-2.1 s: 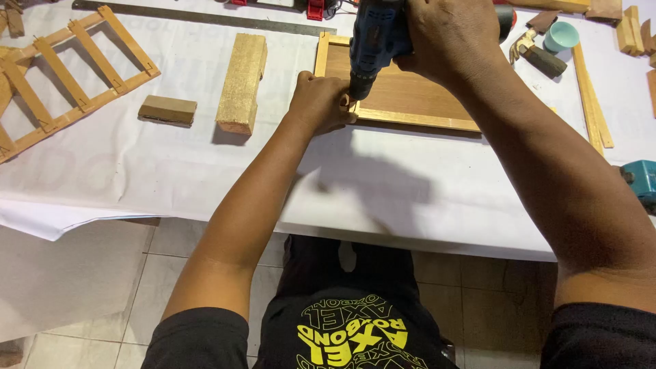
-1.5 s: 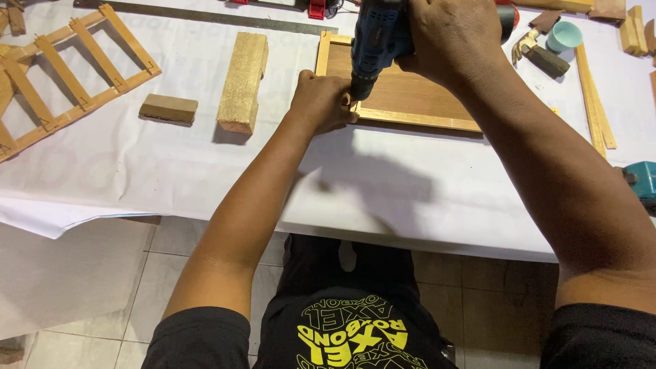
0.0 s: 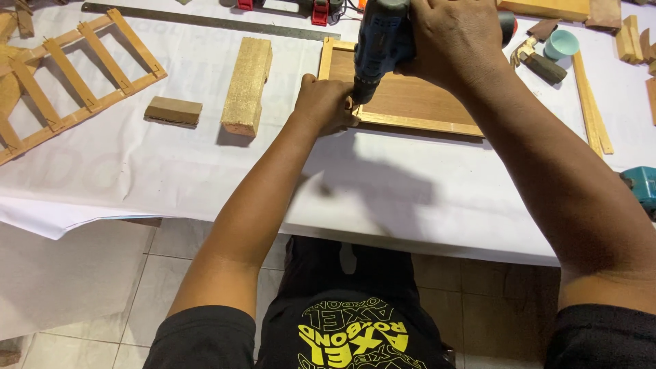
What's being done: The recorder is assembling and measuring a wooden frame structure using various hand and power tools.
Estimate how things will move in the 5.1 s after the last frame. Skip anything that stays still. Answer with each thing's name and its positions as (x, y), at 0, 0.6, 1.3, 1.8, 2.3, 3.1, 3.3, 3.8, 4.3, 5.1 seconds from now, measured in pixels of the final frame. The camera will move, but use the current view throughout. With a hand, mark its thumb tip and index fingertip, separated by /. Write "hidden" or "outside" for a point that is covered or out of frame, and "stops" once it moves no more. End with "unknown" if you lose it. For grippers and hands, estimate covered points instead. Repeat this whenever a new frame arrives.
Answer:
blue cordless drill: (387, 36) (399, 14) outside (354, 16) (315, 20) (310, 41) (311, 46) (308, 34) (307, 50) (307, 50)
left hand: (355, 125)/(353, 106) (364, 120)/(354, 82) (367, 9)/outside outside outside (262, 6)/outside (265, 15)/outside outside (368, 28)/(374, 5) (397, 72)/(396, 57)

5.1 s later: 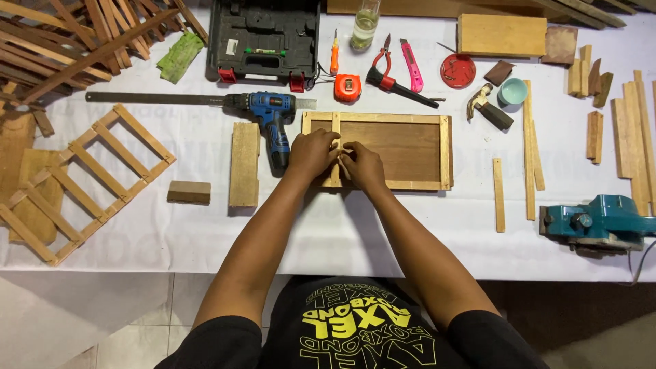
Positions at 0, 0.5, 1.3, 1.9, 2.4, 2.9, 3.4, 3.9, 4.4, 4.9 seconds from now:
small metal nail: hidden hidden hidden hidden (453, 78) (447, 95) (391, 125) (350, 136) (336, 126) (336, 117)
left hand: (338, 156)/(336, 141) (411, 139)/(409, 132) (453, 87)/(454, 77) (449, 83)/(447, 80) (461, 81)/(458, 73) (458, 94)/(449, 95) (395, 128)/(386, 127) (352, 142)/(344, 141) (328, 148)/(326, 135) (334, 152)/(330, 129)
right hand: (342, 158)/(347, 149) (413, 138)/(415, 132) (476, 86)/(478, 80) (453, 83)/(458, 80) (460, 76)/(461, 77) (457, 92)/(452, 89) (397, 124)/(395, 123) (352, 138)/(353, 136) (337, 127)/(341, 126) (334, 114)/(338, 112)

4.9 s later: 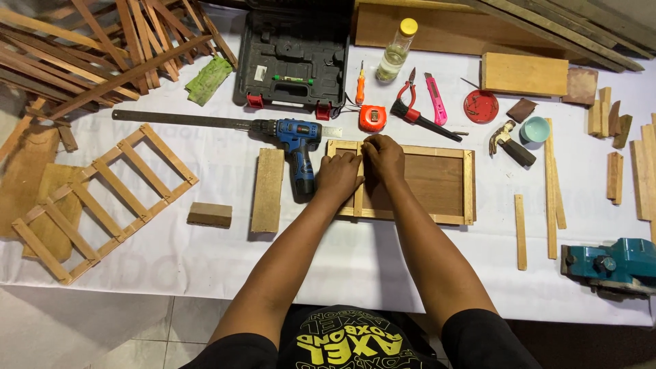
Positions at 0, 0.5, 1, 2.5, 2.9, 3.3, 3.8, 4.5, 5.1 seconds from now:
short claw hammer with black grip: (510, 147) (510, 147) (510, 147) (510, 147) (510, 147) (497, 162) (489, 155) (441, 165) (382, 169)
small metal nail: (364, 146) (362, 148) (362, 147) (356, 159) stops
left hand: (362, 181)/(359, 158) (363, 183)/(359, 162) (363, 182)/(358, 167) (425, 190)/(429, 177) (486, 191)/(491, 177) (487, 172)/(491, 156) (480, 157)/(482, 151) (429, 170)/(429, 162) (356, 188)/(356, 173)
right hand: (365, 143)/(368, 141) (362, 146)/(365, 145) (361, 150)/(364, 150) (434, 185)/(439, 175) (492, 188)/(499, 178) (496, 175)/(503, 165) (489, 172)/(495, 159) (433, 184)/(439, 171) (378, 179)/(384, 165)

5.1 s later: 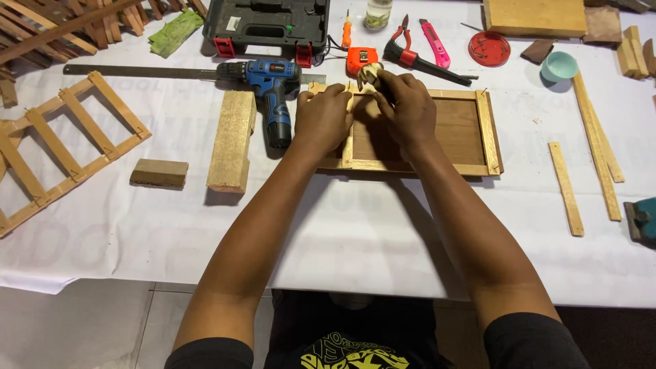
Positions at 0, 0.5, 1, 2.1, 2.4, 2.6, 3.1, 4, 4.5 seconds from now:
short claw hammer with black grip: (379, 84) (374, 62) (362, 60) (363, 57) (360, 67) (366, 62) (359, 72) (363, 55) (360, 66)
left hand: (350, 115)/(349, 97) (347, 129)/(346, 104) (346, 125)/(345, 102) (348, 128)/(345, 104) stops
right hand: (375, 95)/(381, 71) (374, 66)/(373, 57) (363, 67)/(362, 55) (361, 68)/(363, 50) (359, 75)/(364, 60) (369, 79)/(377, 60) (361, 86)/(367, 68) (364, 74)/(373, 54) (362, 81)/(370, 65)

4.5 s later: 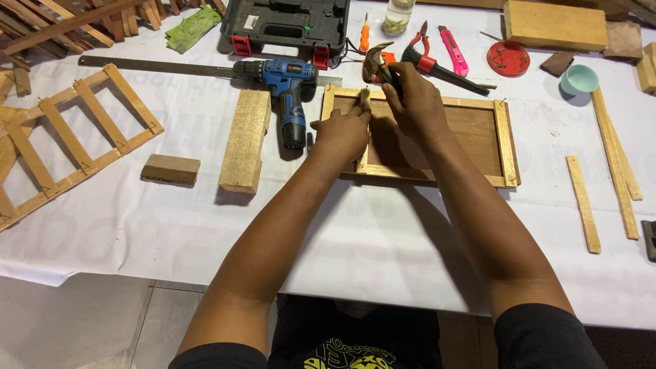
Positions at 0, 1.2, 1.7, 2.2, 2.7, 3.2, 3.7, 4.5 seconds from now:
short claw hammer with black grip: (383, 71) (380, 79) (382, 81) (385, 73) (389, 65) (387, 72) (396, 80) (534, 94)
left hand: (368, 135)/(368, 109) (368, 135)/(367, 112) (368, 133)/(367, 110) (367, 134)/(367, 111) (367, 133)/(366, 110) (367, 133)/(366, 113) (366, 101)/(367, 88) (496, 115)/(481, 101)
right hand: (384, 86)/(393, 70) (382, 91)/(390, 76) (383, 92)/(390, 76) (386, 83)/(396, 66) (386, 79)/(395, 63) (384, 88)/(393, 71) (400, 108)/(401, 81) (516, 131)/(513, 108)

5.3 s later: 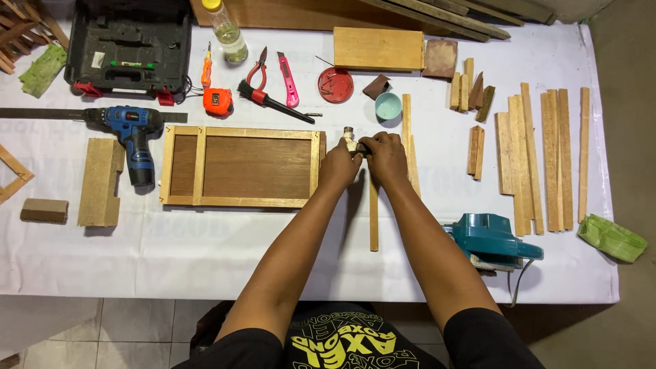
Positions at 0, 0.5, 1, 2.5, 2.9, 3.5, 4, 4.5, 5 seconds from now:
small metal nail: hidden hidden hidden (334, 95) (307, 128) (238, 145) (203, 175) (203, 196) (202, 194)
left hand: (360, 157)/(343, 142) (361, 157)/(346, 145) (330, 109)/(327, 96) (331, 94)/(329, 92) (304, 125)/(303, 122) (238, 150)/(235, 147) (203, 182)/(200, 178) (199, 205)/(195, 196) (202, 202)/(196, 194)
right hand: (368, 155)/(361, 141) (368, 154)/(360, 139) (346, 110)/(348, 99) (336, 98)/(337, 94) (310, 128)/(313, 124) (243, 152)/(242, 147) (206, 180)/(205, 177) (205, 194)/(203, 189) (205, 193)/(205, 188)

